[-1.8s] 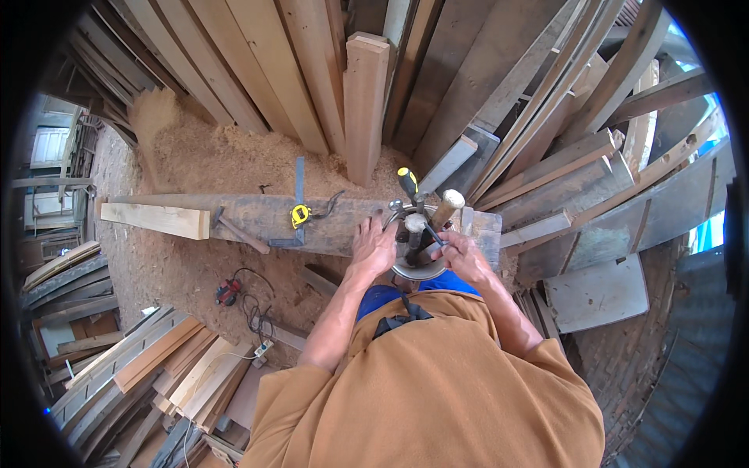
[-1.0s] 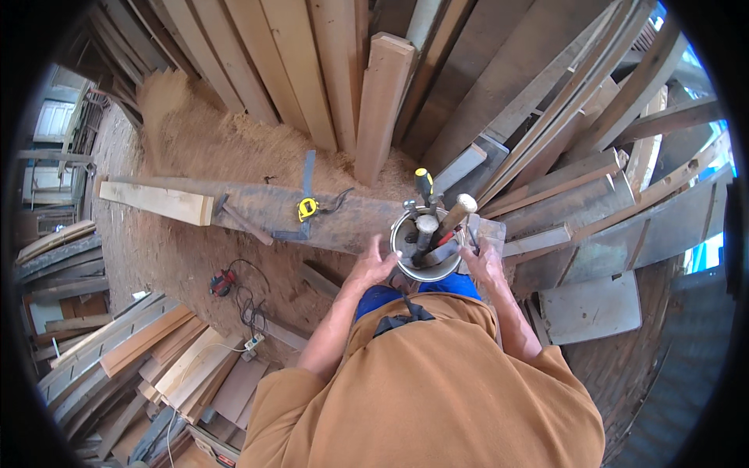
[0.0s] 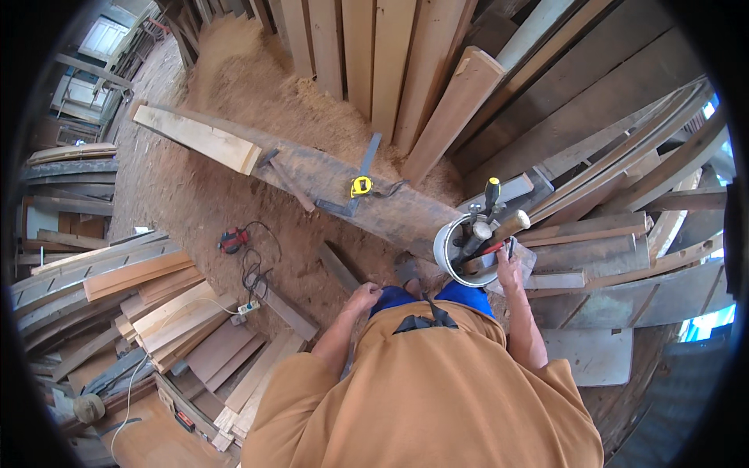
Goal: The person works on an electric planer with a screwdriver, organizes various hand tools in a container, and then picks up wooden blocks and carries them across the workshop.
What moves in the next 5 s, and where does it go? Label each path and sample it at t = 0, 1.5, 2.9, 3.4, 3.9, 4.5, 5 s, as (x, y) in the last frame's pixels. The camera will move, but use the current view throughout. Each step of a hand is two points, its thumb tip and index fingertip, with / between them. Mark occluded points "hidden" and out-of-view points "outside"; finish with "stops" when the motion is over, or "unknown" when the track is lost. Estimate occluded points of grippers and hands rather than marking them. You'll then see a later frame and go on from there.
white can of hand tools: (467, 249) (468, 249) (386, 352) (397, 369) (406, 394) (451, 419) (451, 430)
left hand: (382, 290)/(377, 287) (450, 268)/(437, 249) (402, 365)/(398, 353) (415, 374)/(397, 376) (432, 378)/(423, 383) (466, 401)/(460, 396) (464, 418)/(460, 413)
right hand: (501, 245)/(504, 251) (502, 255)/(505, 248) (407, 324)/(403, 314) (403, 344)/(402, 340) (392, 371)/(394, 367) (394, 326)/(398, 315) (413, 313)/(419, 308)

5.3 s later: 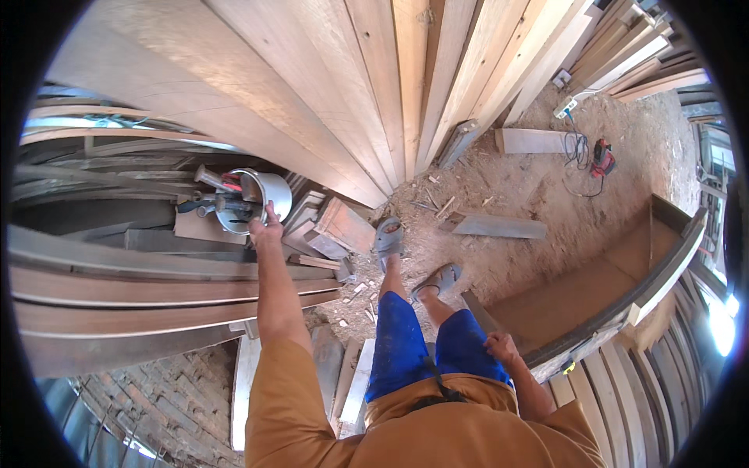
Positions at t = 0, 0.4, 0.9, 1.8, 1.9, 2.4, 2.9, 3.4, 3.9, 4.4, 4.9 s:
white can of hand tools: (254, 201) (267, 201) (277, 204) (273, 193) (273, 193) (273, 193) hidden hidden hidden hidden hidden
wooden-handled hammer: (610, 330) (610, 330) (610, 330) (610, 330) (610, 330) (610, 330) (610, 330) (600, 327) (585, 311) (570, 304) (534, 226)
left hand: (257, 212)/(267, 207) (255, 203)/(270, 205) (251, 192)/(258, 201) (388, 263)/(382, 260) (377, 236)/(374, 234) (446, 234)/(434, 237) (574, 135)/(560, 139) (561, 154)/(547, 148) (554, 225)/(546, 217) (558, 228)/(550, 227) (533, 198)/(524, 196)
right hand: (489, 339)/(485, 342) (481, 339)/(480, 338) (472, 333)/(470, 333) (474, 310)/(475, 303) (477, 306)/(475, 300) (536, 304)/(531, 302) (541, 301)/(534, 299) (586, 328)/(579, 338) (581, 320)/(577, 327) (578, 316)/(573, 315) (577, 236)/(570, 245)

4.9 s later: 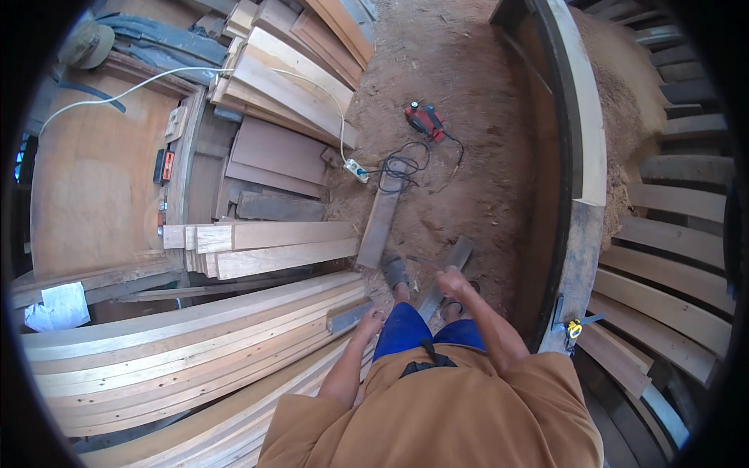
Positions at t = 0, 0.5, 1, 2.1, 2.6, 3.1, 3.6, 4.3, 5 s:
wooden-handled hammer: (438, 269) (351, 237) (341, 201) stops
reddish-brown wooden block: (383, 215) (383, 215) (383, 215) (373, 214) (376, 229) (378, 252) (384, 323) (365, 264) (387, 191)
grey weathered wooden block: (451, 271) (451, 271) (451, 271) (446, 284) (440, 287) (482, 285) (503, 303) (527, 221) (513, 130)
left hand: (382, 313)/(383, 310) (365, 321)/(367, 321) (372, 313)/(373, 314) (370, 265)/(348, 243) (366, 280)/(347, 256) (364, 269)/(360, 271) (366, 334)/(365, 335) (369, 260)/(362, 265) (385, 211)/(379, 211)
right hand: (434, 277)/(440, 285) (344, 252)/(352, 254) (436, 306)/(440, 306) (425, 291)/(449, 294) (435, 288)/(458, 284) (486, 267)/(491, 269) (511, 313)/(524, 299) (528, 240)/(548, 232) (521, 136)/(537, 134)

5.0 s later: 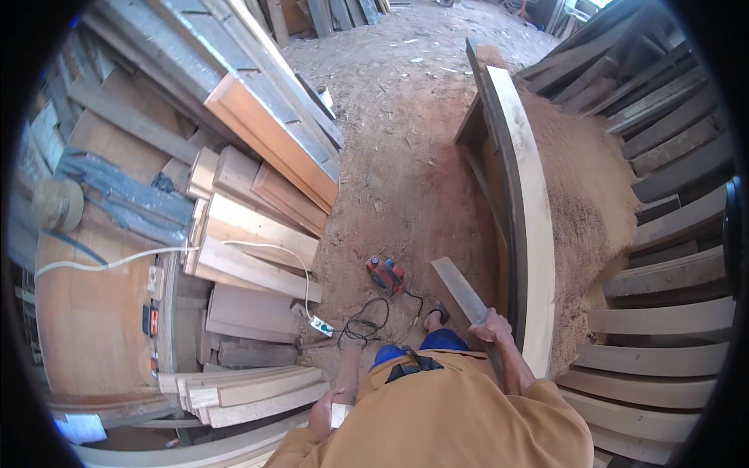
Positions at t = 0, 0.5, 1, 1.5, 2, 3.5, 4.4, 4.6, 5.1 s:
reddish-brown wooden block: (345, 384) (361, 317) (328, 219) (343, 129) (349, 109) (348, 56) (341, 58) (344, 57) (335, 54)
grey weathered wooden block: (470, 307) (474, 240) (471, 185) (463, 144) (437, 76) (352, 31) (286, 56) (273, 71) (250, 94)
left hand: (345, 396)/(341, 389) (350, 354)/(350, 338) (327, 249)/(328, 240) (341, 155)/(340, 163) (348, 131)/(345, 143) (351, 64)/(358, 70) (347, 53)/(350, 56) (350, 47)/(349, 49) (336, 38)/(335, 43)
right hand: (472, 328)/(492, 314) (480, 256)/(495, 247) (474, 202)/(491, 197) (467, 152)/(480, 155) (435, 69)/(445, 73) (341, 23)/(343, 29) (272, 51)/(274, 58) (261, 67)/(262, 73) (247, 81)/(253, 88)

